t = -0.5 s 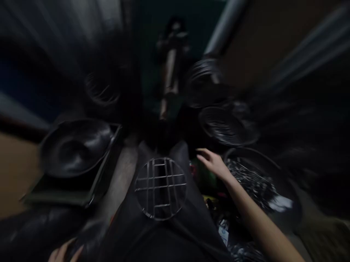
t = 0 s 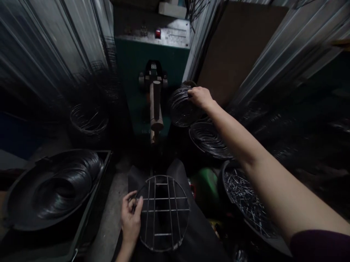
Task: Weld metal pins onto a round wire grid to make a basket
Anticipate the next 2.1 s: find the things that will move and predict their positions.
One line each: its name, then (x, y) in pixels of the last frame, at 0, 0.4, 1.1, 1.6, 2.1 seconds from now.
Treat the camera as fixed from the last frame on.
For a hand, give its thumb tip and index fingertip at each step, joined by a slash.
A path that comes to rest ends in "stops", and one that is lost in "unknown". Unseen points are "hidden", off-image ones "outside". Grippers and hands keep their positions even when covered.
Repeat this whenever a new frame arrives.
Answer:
round wire grid: (162, 213) (161, 207) (160, 205) (164, 201) (164, 204)
thin metal wire ring: hidden (197, 129) (161, 204) (164, 202) (164, 204)
left hand: (141, 199)/(135, 194) (145, 196)/(140, 185) (135, 193)/(137, 185) (139, 190)/(142, 182) (145, 197)/(140, 185)
right hand: (188, 97)/(189, 97) (210, 119)/(208, 119) (166, 174)/(165, 173) (177, 177)/(171, 173) (176, 180)/(170, 174)

